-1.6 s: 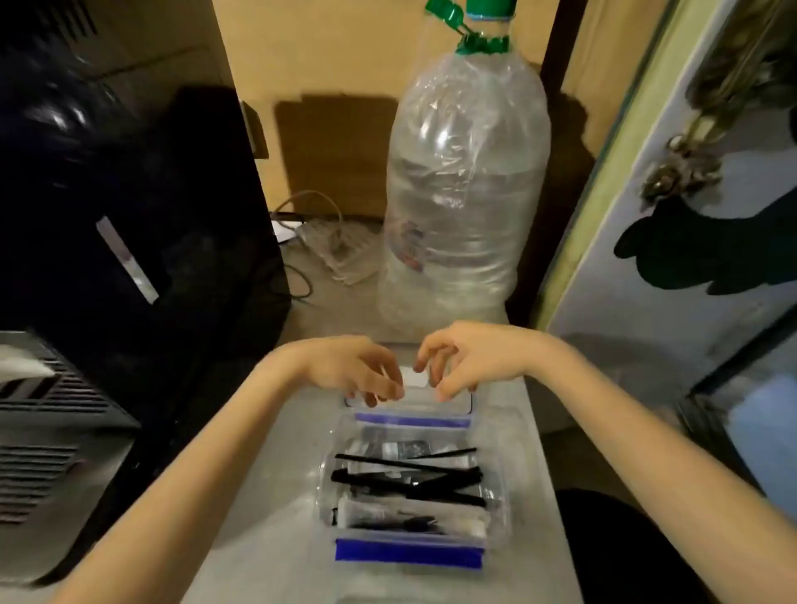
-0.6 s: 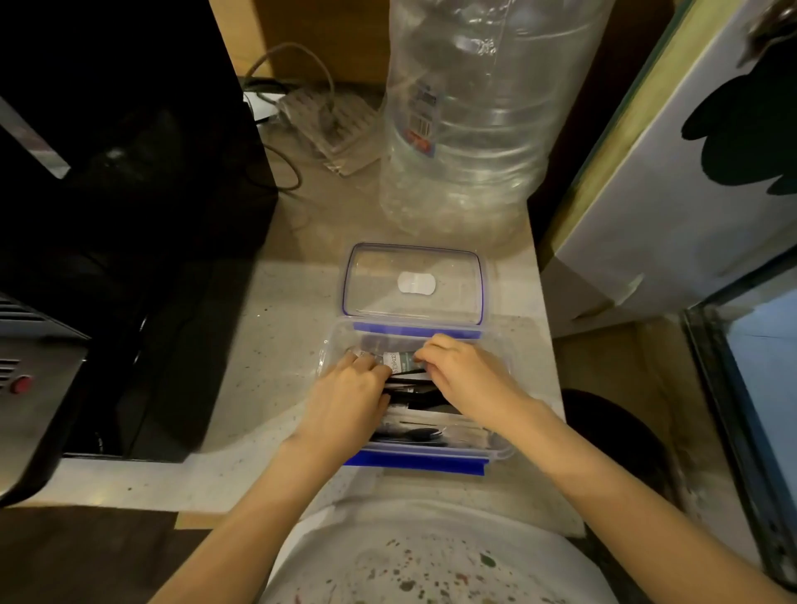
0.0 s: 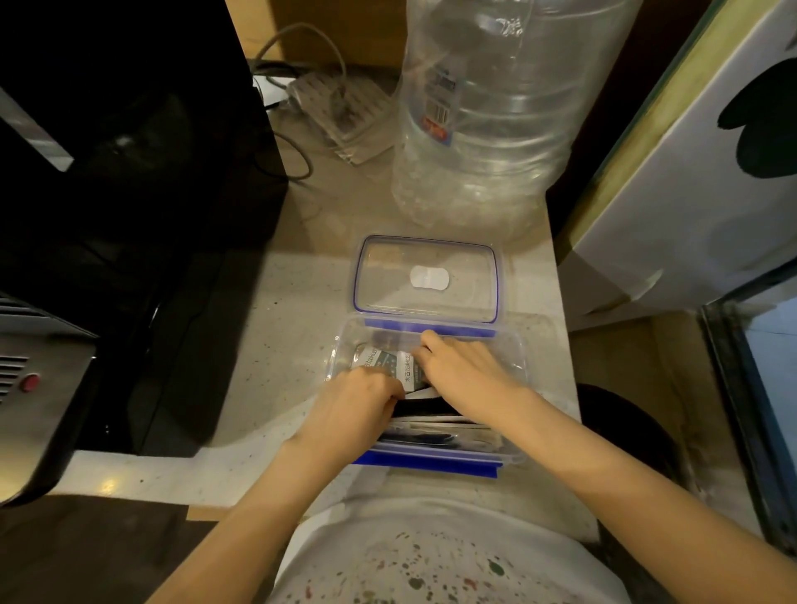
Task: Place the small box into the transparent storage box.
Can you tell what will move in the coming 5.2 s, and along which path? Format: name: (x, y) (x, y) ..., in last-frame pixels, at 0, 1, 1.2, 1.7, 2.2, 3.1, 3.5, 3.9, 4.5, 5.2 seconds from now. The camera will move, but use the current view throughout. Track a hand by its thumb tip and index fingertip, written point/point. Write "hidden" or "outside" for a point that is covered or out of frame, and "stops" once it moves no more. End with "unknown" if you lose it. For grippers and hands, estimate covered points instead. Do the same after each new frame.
small green and white packet: (408, 370) (467, 386) (468, 387) hidden hidden hidden hidden hidden hidden hidden
small green and white packet: (372, 359) (404, 373) (410, 358) (473, 382) (472, 393) (472, 393) (472, 393) hidden hidden hidden
small green and white packet: hidden hidden hidden hidden (408, 376) (432, 334) (469, 374) (465, 387) (477, 385) (470, 394)
left hand: (396, 386)/(408, 389) (395, 357)/(404, 338) (401, 340)/(403, 330) (460, 372)/(452, 374) (395, 365)/(402, 355) (372, 385)/(385, 390) (403, 370)/(408, 357) (404, 368)/(406, 357) (424, 321)/(434, 301) (413, 366)/(417, 367)
right hand: (433, 369)/(420, 357) (475, 374)/(466, 361) (481, 385)/(474, 372) (492, 368)/(482, 346) (433, 361)/(419, 350) (446, 336)/(437, 323) (477, 373)/(481, 375) (484, 386)/(477, 365) (492, 375)/(478, 364) (417, 346)/(403, 349)

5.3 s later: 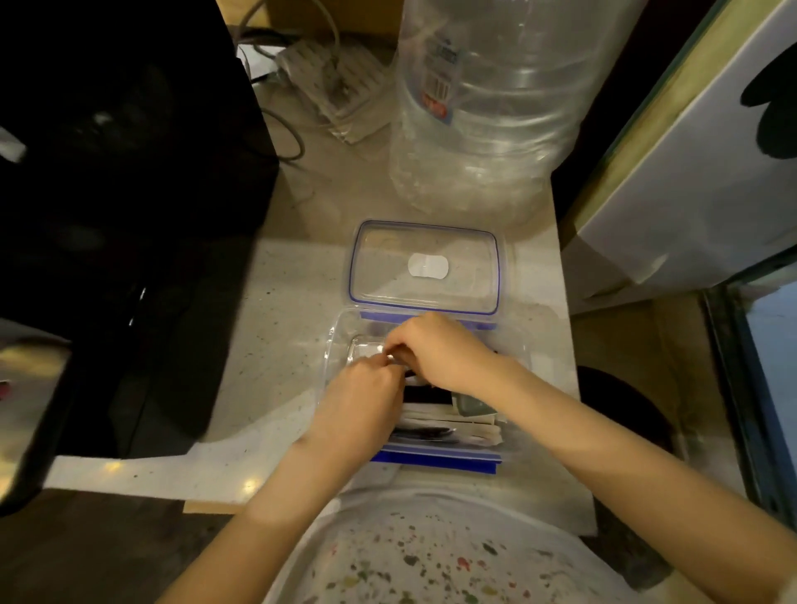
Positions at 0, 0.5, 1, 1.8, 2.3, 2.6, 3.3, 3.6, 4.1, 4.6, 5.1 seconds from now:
small green and white packet: hidden hidden hidden (436, 329) (476, 383) (481, 391) (481, 391) (481, 391) (481, 391) (481, 391) hidden
small green and white packet: hidden hidden hidden hidden (392, 399) (449, 361) (477, 387) (477, 390) (478, 385) (493, 349) (475, 383)
left hand: (392, 371)/(402, 371) (371, 392)/(383, 403) (371, 397)/(386, 404) (387, 395)/(393, 402) (390, 387)/(397, 383) (435, 344)/(433, 344) (415, 367)/(415, 354) (415, 403)/(419, 366) (457, 369)/(458, 363) (448, 364)/(454, 357) (432, 370)/(430, 345)
right hand: (397, 352)/(383, 355) (383, 363)/(380, 368) (373, 367)/(373, 369) (457, 297)/(450, 299) (484, 351)/(479, 358) (490, 347)/(482, 349) (480, 373)/(452, 354) (479, 386)/(449, 355) (470, 369)/(459, 349) (494, 358)/(495, 362) (480, 368)/(451, 348)

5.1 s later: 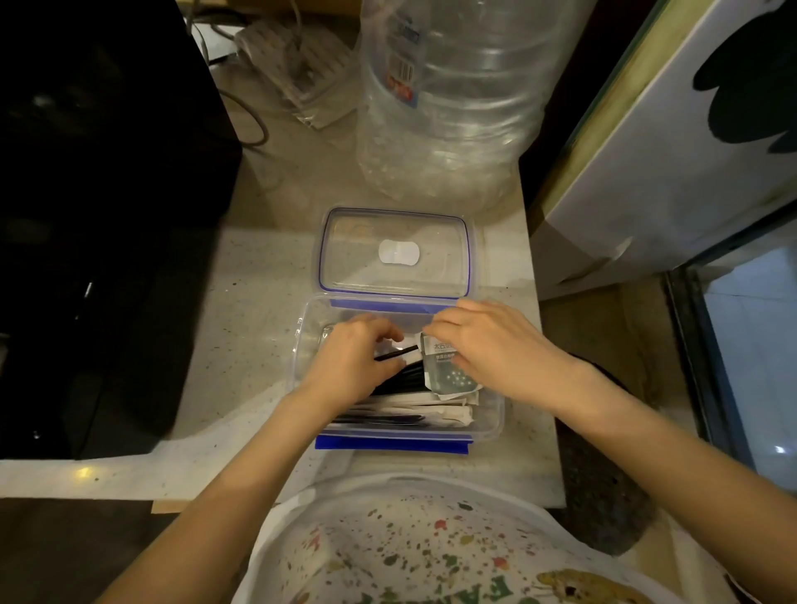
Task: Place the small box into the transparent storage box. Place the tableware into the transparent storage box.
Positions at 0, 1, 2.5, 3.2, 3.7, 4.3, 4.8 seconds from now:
stack of green and white packets: hidden (456, 390) (470, 321) (475, 326) (443, 389) (453, 401) (458, 398)
wrapped black plastic cutlery: (386, 418) (386, 418) (398, 401) (390, 351) hidden hidden hidden
left hand: (405, 355)/(402, 331) (398, 393)/(403, 362) (399, 409)/(414, 387) (390, 346)/(396, 311) (426, 384)/(428, 363) (427, 371)/(433, 368) (432, 376)/(428, 373)
right hand: (451, 351)/(423, 332) (453, 387)/(433, 369) (455, 330)/(459, 308) (463, 341)/(461, 317) (440, 400)/(427, 378) (465, 414)/(443, 382) (461, 374)/(444, 363)

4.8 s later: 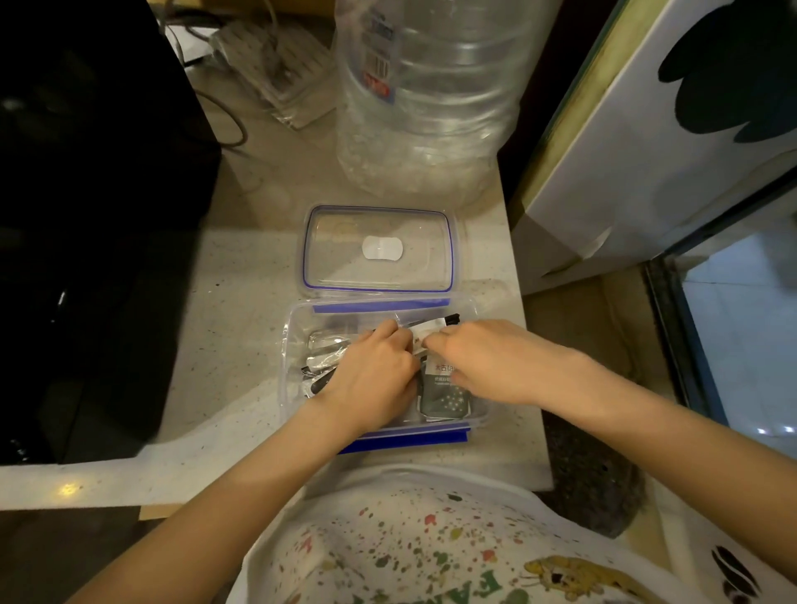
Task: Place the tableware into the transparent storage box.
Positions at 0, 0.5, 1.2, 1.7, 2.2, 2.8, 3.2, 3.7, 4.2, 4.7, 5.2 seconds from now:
stack of green and white packets: (445, 387) (446, 387) (443, 402) (436, 404) (445, 395) (429, 393) (431, 396) (444, 393) (443, 399) stops
wrapped black plastic cutlery: hidden hidden hidden hidden hidden hidden hidden hidden (379, 359) (375, 355) (346, 316)
left hand: (418, 368)/(415, 366) (421, 375)/(417, 370) (404, 364)/(409, 363) (404, 363)/(405, 364) (403, 365)/(406, 363) (405, 362)/(407, 360) (405, 358)/(410, 353) (423, 377)/(416, 369) (376, 366)/(363, 351) (367, 354)/(359, 344) (332, 329)/(343, 305)
right hand: (447, 364)/(430, 354) (453, 385)/(434, 369) (433, 392)/(408, 388) (409, 395)/(411, 386) (429, 364)/(434, 367) (411, 374)/(420, 344) (415, 374)/(421, 362) (442, 395)/(432, 376) (408, 357)/(393, 324) (394, 372)/(396, 344) (397, 363)/(393, 354)

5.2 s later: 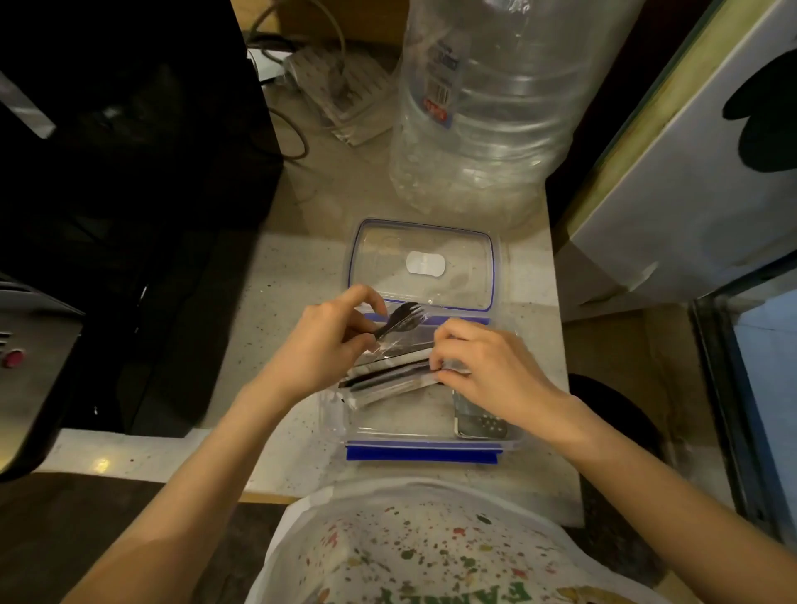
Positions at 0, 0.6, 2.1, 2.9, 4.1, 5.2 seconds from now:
wrapped black plastic cutlery: (389, 326) (408, 370) (403, 406) (409, 404) (408, 379) (436, 384)
left hand: (375, 337)/(388, 315) (408, 378)/(415, 355) (397, 404)/(417, 397) (396, 404)/(414, 399) (427, 370)/(436, 366) (412, 394)/(433, 370)
right hand: (434, 376)/(431, 368) (450, 367)/(442, 357) (439, 362)/(424, 348) (401, 368)/(395, 369) (435, 363)/(422, 358) (455, 369)/(443, 356)

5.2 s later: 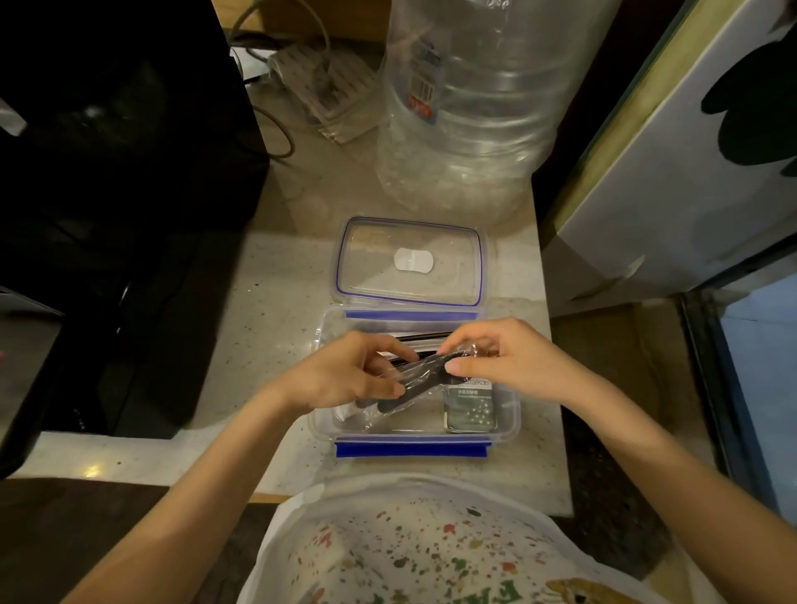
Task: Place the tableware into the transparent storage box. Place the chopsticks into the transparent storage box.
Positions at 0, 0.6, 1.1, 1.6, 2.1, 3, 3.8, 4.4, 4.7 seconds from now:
wrapped black plastic cutlery: (420, 377) (420, 407) (411, 414) (389, 409) (396, 412) stops
thin black chopstick: (423, 336) (423, 336) (423, 336) (423, 336) (423, 336) (423, 336) (409, 340) (536, 199) (528, 222)
pair of thin black chopsticks: (367, 362) (367, 362) (417, 364) (416, 345) (416, 356) (407, 360) (408, 376) (420, 327) (409, 330)
left hand: (401, 389)/(421, 365) (415, 393)/(414, 404) (395, 382)/(393, 368) (391, 354)/(400, 342) (385, 356)/(386, 361) (381, 359)/(386, 351) (393, 381)/(385, 377) (396, 356)/(394, 357) (401, 359)/(406, 355)
right hand: (443, 364)/(430, 351) (433, 402)/(424, 397) (437, 403)/(430, 403) (412, 401)/(419, 410) (430, 396)/(424, 398) (425, 363)/(420, 350) (451, 345)/(437, 342) (501, 238)/(497, 238) (500, 255)/(494, 256)

